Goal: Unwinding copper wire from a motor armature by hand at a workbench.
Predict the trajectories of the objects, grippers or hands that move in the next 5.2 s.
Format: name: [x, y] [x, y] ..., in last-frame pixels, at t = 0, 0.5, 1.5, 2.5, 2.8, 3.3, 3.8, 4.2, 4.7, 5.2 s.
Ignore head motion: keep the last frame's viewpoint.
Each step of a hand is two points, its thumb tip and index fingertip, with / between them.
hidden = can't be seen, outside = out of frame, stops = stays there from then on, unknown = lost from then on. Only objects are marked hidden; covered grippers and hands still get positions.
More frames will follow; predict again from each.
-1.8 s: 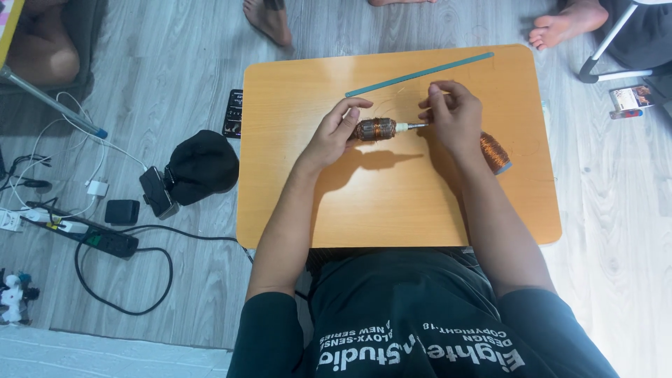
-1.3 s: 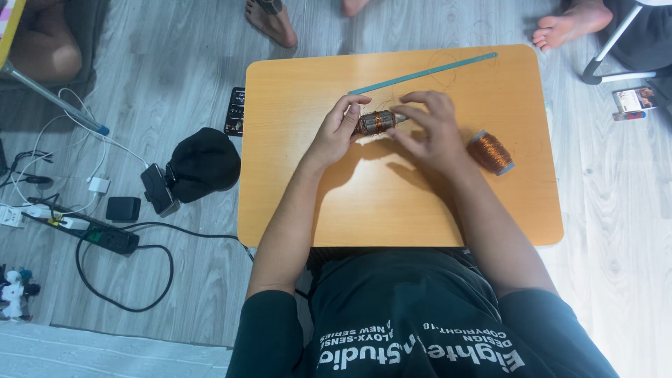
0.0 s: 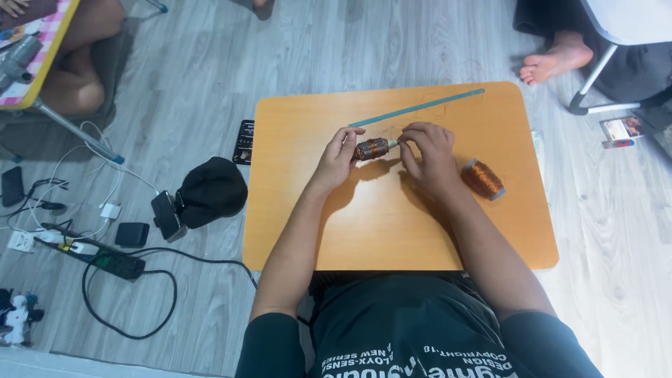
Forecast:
motor armature with copper windings: [373, 149] [373, 151] [381, 143] [378, 157] [381, 150] [407, 119] [413, 119] [413, 119] [373, 140] [369, 148]
left hand: [351, 132]/[364, 131] [353, 130]/[363, 127] [362, 150]/[360, 123] [345, 138]/[350, 129] [336, 130]/[339, 123] [315, 122]/[317, 119] [288, 123]/[286, 120] [313, 122]/[293, 111] [357, 139]/[366, 124] [348, 140]/[361, 125]
right hand: [402, 145]/[401, 143] [398, 154]/[394, 145] [411, 146]/[405, 141] [405, 150]/[403, 146] [410, 147]/[405, 145] [427, 130]/[430, 126] [433, 127]/[436, 127] [431, 131]/[433, 130] [396, 153]/[397, 146] [399, 149]/[386, 144]

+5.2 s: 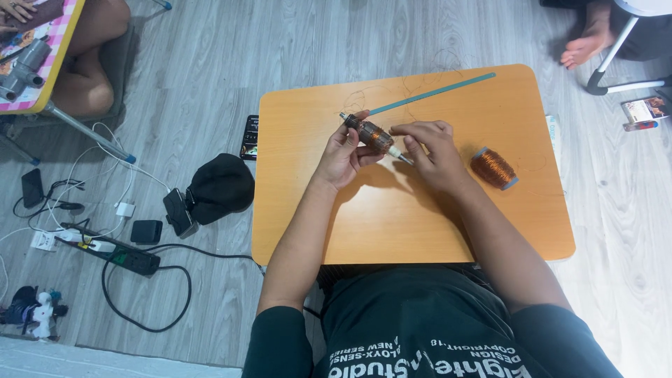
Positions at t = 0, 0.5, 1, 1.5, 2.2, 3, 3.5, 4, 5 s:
motor armature with copper windings: [375, 136] [364, 125] [358, 128] [331, 107] [358, 126] [356, 121] [333, 111] [333, 111] [345, 113]
loose thin copper wire: [420, 94] [418, 102] [425, 110] [425, 106] [417, 113] [428, 115] [429, 109] [413, 108] [413, 108]
left hand: [353, 129]/[366, 113] [342, 122]/[348, 107] [336, 122]/[344, 107] [311, 114]/[310, 101] [334, 122]/[344, 109] [336, 114]/[338, 106] [310, 109]/[319, 112] [311, 110]/[315, 113] [323, 114]/[325, 107]
right hand: [406, 136]/[392, 131] [398, 152]/[405, 150] [437, 114]/[435, 116] [439, 113]/[456, 92] [380, 149]/[385, 149] [443, 131]/[444, 143] [453, 115]/[452, 130] [429, 117]/[436, 111] [393, 148]/[398, 133]

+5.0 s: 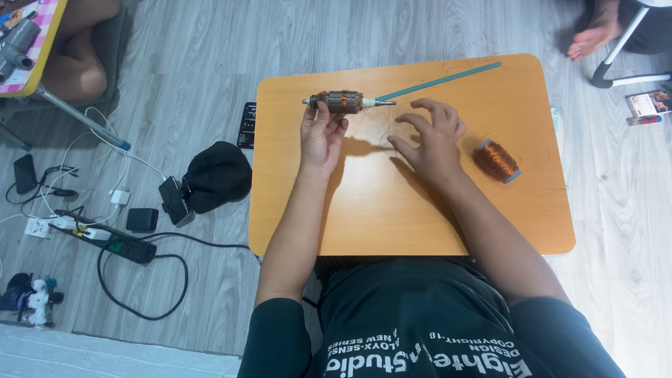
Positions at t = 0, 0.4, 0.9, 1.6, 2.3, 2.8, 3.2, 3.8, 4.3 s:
motor armature with copper windings: [344, 102] [360, 111] [374, 118] [366, 112] [370, 114] [363, 109] [365, 111] [369, 111] [370, 113]
left hand: [322, 102]/[324, 95] [339, 107]/[339, 102] [355, 111]/[352, 108] [347, 105]/[345, 109] [352, 108]/[348, 110] [343, 104]/[342, 107] [345, 107]/[348, 112] [355, 109]/[345, 102] [362, 115]/[353, 101]
right hand: [394, 138]/[399, 123] [387, 140]/[391, 127] [392, 132]/[396, 132] [396, 128]/[399, 126] [395, 130]/[398, 127] [384, 140]/[389, 142] [409, 123]/[407, 120] [389, 141]/[388, 142] [411, 116]/[410, 111]

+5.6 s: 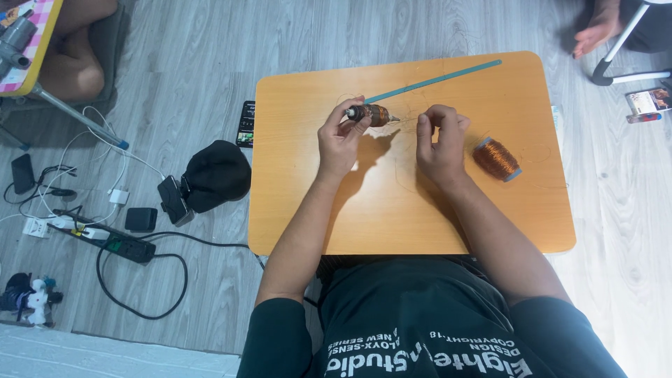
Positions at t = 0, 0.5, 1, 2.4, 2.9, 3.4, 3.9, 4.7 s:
motor armature with copper windings: [374, 114] [357, 116] [344, 112] [360, 108] [352, 110] [373, 114] [368, 114] [369, 110]
loose thin copper wire: [412, 113] [414, 108] [417, 104] [432, 98] stops
left hand: [368, 119]/[362, 105] [337, 101]/[342, 94] [322, 97]/[326, 94] [339, 104]/[345, 95] [329, 100]/[346, 95] [354, 105]/[359, 114] [357, 106]/[355, 111] [349, 105]/[358, 116]
right hand: [424, 117]/[425, 119] [437, 103]/[448, 106] [425, 112]/[433, 99] [387, 132]/[395, 115] [447, 99]/[466, 92] [391, 127]/[394, 119] [384, 143]/[384, 140] [400, 127]/[396, 124]

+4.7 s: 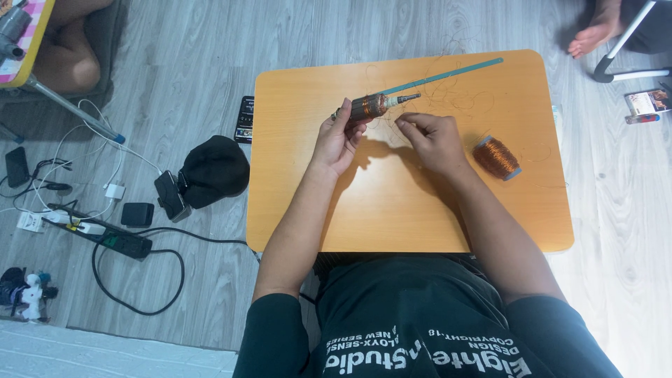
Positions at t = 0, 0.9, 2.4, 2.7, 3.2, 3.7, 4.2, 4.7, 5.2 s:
motor armature with copper windings: [369, 106] [345, 94] [385, 108] [378, 109] [359, 107] [356, 133] [360, 150] [363, 154] [368, 148]
loose thin copper wire: [437, 97] [423, 90] [424, 84] [417, 86] [408, 94] [408, 101] [422, 106] [423, 102] [437, 84]
left hand: [348, 101]/[358, 112] [324, 92]/[334, 105] [375, 120]/[365, 96] [363, 113]/[355, 89] [337, 101]/[343, 83] [352, 105]/[367, 101] [370, 142]/[386, 118] [364, 119]/[378, 111] [364, 122]/[375, 104]
right hand: [400, 124]/[395, 121] [444, 97]/[439, 101] [401, 116]/[404, 111] [429, 103]/[426, 106] [441, 105]/[456, 98] [437, 102]/[445, 103] [477, 89]/[479, 90] [468, 84]/[471, 81] [382, 145]/[380, 141]

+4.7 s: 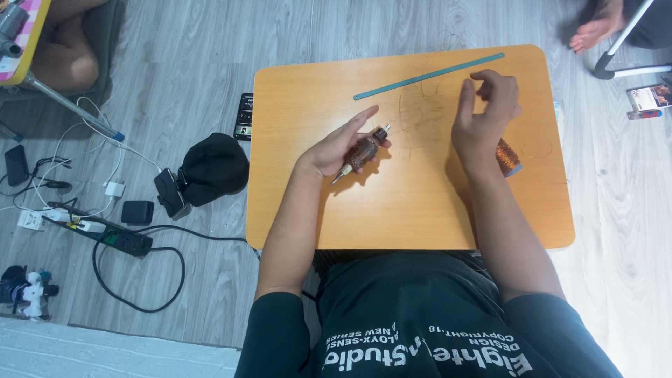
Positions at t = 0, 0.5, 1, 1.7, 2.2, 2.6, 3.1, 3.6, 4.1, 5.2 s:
motor armature with copper windings: [363, 151] [368, 146] [371, 155] [363, 150] [363, 144] [348, 141] [346, 123] [363, 128] [366, 128] [359, 117]
loose thin copper wire: [424, 99] [437, 81] [438, 82] [435, 84] [435, 90] [441, 84] [445, 82] [449, 76] [442, 79] [419, 79]
left hand: [364, 117]/[378, 108] [364, 119]/[375, 101] [369, 114]/[385, 109] [373, 118]/[380, 122] [370, 119]/[379, 118] [359, 114]/[372, 118] [351, 107]/[350, 98] [372, 118]/[368, 102] [377, 118]/[365, 101] [348, 98]/[360, 94]
right hand: [469, 81]/[472, 77] [383, 142]/[380, 139] [394, 134]/[391, 137] [433, 102]/[434, 105] [468, 85]/[468, 88] [504, 76]/[501, 73] [527, 74]/[526, 70] [393, 132]/[391, 108] [384, 140]/[403, 149] [408, 118]/[432, 142]

